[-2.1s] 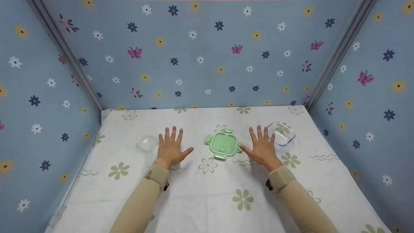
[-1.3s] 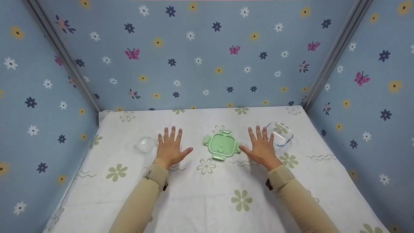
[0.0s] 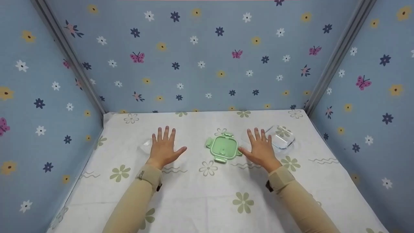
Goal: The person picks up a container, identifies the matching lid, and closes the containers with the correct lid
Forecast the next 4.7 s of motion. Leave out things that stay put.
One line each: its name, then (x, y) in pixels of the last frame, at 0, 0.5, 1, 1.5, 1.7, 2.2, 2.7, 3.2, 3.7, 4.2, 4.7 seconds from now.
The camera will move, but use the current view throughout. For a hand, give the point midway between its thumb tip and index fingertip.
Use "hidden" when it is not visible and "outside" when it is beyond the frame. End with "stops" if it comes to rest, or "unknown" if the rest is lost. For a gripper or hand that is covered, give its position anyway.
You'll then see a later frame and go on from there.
clear plastic container: (147, 146) (147, 146) (147, 146) (147, 146) (147, 146) (147, 146) (147, 146) (147, 139) (148, 138) (149, 136) (155, 137)
left hand: (176, 135) (171, 134) (162, 134) (153, 134) (149, 134) (141, 136) (138, 137) (138, 139) (138, 139) (140, 138) (146, 136)
right hand: (239, 136) (236, 137) (233, 139) (231, 141) (229, 143) (228, 147) (226, 152) (226, 155) (225, 157) (223, 158) (221, 156)

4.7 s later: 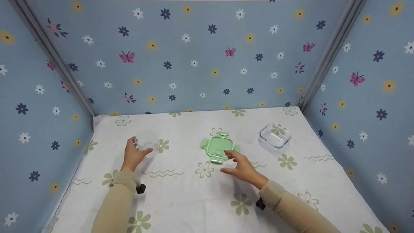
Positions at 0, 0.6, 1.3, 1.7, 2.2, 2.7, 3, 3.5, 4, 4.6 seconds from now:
clear plastic container: (148, 142) (160, 145) (173, 148) (181, 152) (190, 153) (194, 155) (198, 156) (202, 157) (206, 159) (213, 166)
left hand: (139, 139) (152, 139) (164, 144) (173, 146) (182, 149) (185, 151) (189, 152) (193, 154) (198, 156) (204, 163)
right hand: (217, 157) (213, 154) (211, 153) (211, 153) (207, 150) (204, 149) (203, 150) (204, 152) (207, 154) (213, 162)

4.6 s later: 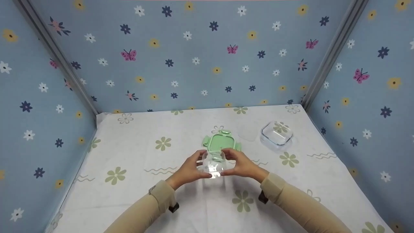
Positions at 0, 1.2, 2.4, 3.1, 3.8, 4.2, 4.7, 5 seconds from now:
clear plastic container: (214, 164) (220, 175) stops
left hand: (206, 160) (211, 170) (211, 173) stops
right hand: (215, 160) (222, 170) (221, 173) (224, 168) (232, 147) (235, 138) (238, 132) (240, 132)

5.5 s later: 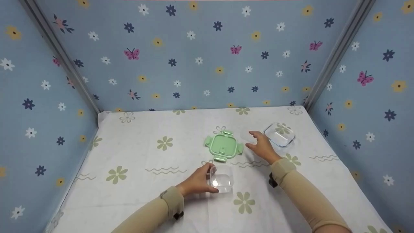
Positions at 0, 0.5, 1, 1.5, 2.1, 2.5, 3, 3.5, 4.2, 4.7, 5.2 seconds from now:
translucent white plastic lid: (250, 135) (250, 135) (250, 137) (250, 139) (251, 142) (252, 144) (251, 145) (251, 146) (251, 148) stops
right hand: (243, 135) (243, 139) (244, 142) (246, 145) (249, 150) (250, 148) (248, 142) (246, 141) (247, 144) stops

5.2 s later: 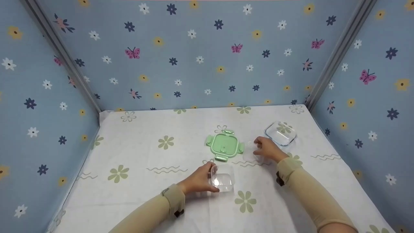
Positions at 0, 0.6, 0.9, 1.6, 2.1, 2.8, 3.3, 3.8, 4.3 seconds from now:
translucent white plastic lid: (252, 150) (252, 152) (250, 152) (248, 148) (245, 144) (240, 141) (235, 142) (231, 144) (226, 146)
left hand: (214, 177) (214, 176) (214, 176) (213, 175) (212, 170) (208, 152) (208, 146) (210, 145) (212, 144)
right hand: (249, 145) (249, 143) (249, 143) (251, 139) (249, 136) (245, 135) (242, 138) (237, 141) (232, 143)

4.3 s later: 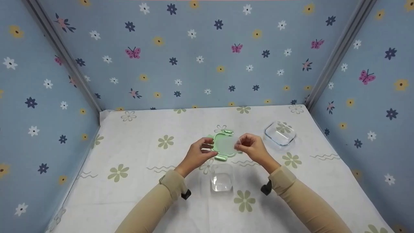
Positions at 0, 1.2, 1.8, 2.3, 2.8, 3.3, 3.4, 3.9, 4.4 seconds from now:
translucent white plastic lid: (226, 146) (223, 149) (222, 150) (222, 150) (222, 152) (222, 153) (222, 153) (223, 153) (223, 156)
right hand: (232, 142) (227, 146) (226, 145) (226, 144) (226, 147) (226, 147) (226, 146) (228, 146) (227, 150)

